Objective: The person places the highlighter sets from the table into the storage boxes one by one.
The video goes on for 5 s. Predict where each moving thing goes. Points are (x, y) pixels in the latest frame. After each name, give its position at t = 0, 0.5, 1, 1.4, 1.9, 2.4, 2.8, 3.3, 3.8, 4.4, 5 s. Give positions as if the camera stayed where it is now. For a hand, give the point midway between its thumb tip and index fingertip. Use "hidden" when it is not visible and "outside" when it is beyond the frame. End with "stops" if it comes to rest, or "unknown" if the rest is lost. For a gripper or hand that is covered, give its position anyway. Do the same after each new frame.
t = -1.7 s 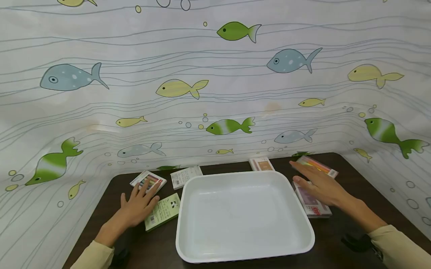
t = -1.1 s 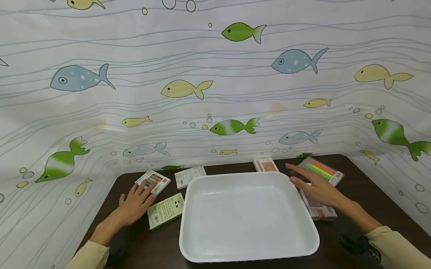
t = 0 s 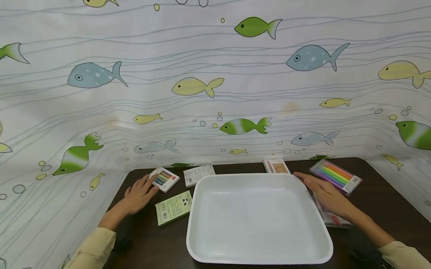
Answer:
white highlighter box with window: (163, 179) (163, 179) (163, 179) (163, 179) (163, 179) (163, 177) (163, 178) (163, 178) (162, 176) (171, 172) (177, 169)
left hand: (152, 183) (151, 179) (151, 178) (153, 179) (153, 180) (153, 177) (150, 175) (146, 173) (144, 170) (153, 162) (159, 158)

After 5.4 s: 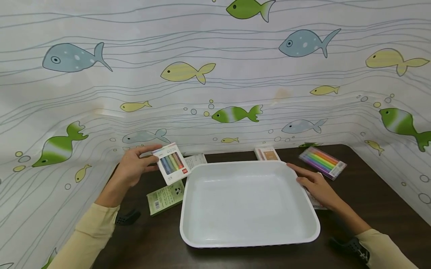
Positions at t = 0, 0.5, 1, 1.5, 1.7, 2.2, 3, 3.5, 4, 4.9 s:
white highlighter box with window: (172, 164) (181, 169) (192, 174) (203, 181) (206, 185) (213, 190) (214, 197) stops
left hand: (154, 151) (166, 157) (178, 160) (191, 167) (195, 170) (202, 174) (182, 158) (177, 160) (179, 164) (179, 164)

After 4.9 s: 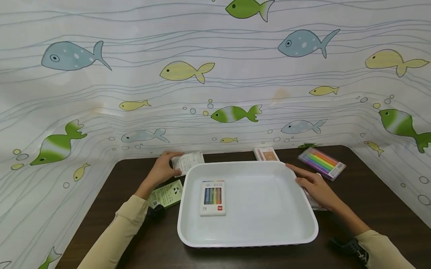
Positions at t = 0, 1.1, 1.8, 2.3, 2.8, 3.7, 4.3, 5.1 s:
white box with text and barcode: (188, 162) (182, 164) (180, 163) (178, 162) (178, 160) (184, 157) (192, 157) (204, 162)
left hand: (178, 163) (170, 161) (166, 160) (164, 159) (163, 155) (169, 153) (177, 153) (190, 157)

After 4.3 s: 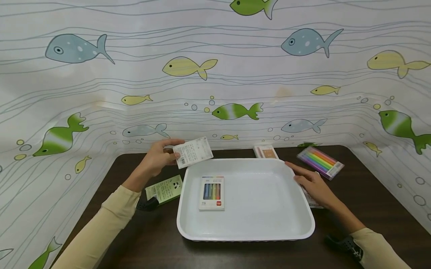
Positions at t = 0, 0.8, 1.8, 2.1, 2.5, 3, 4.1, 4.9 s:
white box with text and barcode: (193, 152) (205, 158) (213, 172) (217, 182) (223, 196) (222, 211) (217, 219) (217, 219)
left hand: (178, 149) (191, 153) (198, 167) (203, 176) (209, 188) (208, 201) (189, 186) (171, 183)

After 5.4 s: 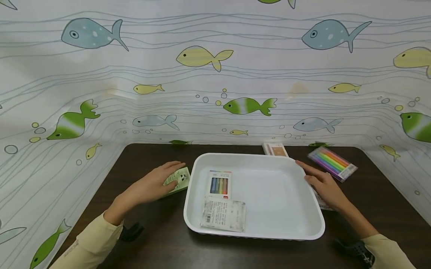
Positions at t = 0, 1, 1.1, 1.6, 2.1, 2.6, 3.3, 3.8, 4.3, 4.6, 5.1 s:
green panda box: (176, 181) (176, 181) (176, 181) (170, 183) (170, 183) (172, 183) (172, 184) (172, 185) (171, 182) (170, 179) (167, 175)
left hand: (176, 175) (162, 181) (162, 181) (162, 185) (161, 183) (162, 180) (162, 177) (161, 176) (159, 174) (157, 171) (153, 167)

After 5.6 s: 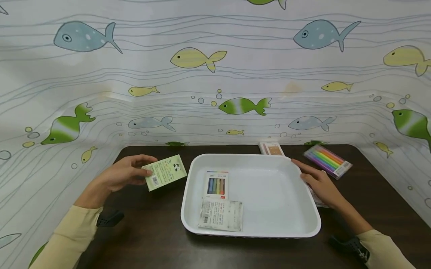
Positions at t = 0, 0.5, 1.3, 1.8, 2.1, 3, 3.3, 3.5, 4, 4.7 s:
green panda box: (165, 173) (162, 168) (175, 170) (189, 171) (203, 172) (226, 173) (230, 174) (234, 175) (244, 176) (249, 184)
left hand: (149, 169) (146, 164) (160, 165) (175, 165) (189, 165) (214, 165) (220, 167) (224, 167) (234, 167) (226, 157)

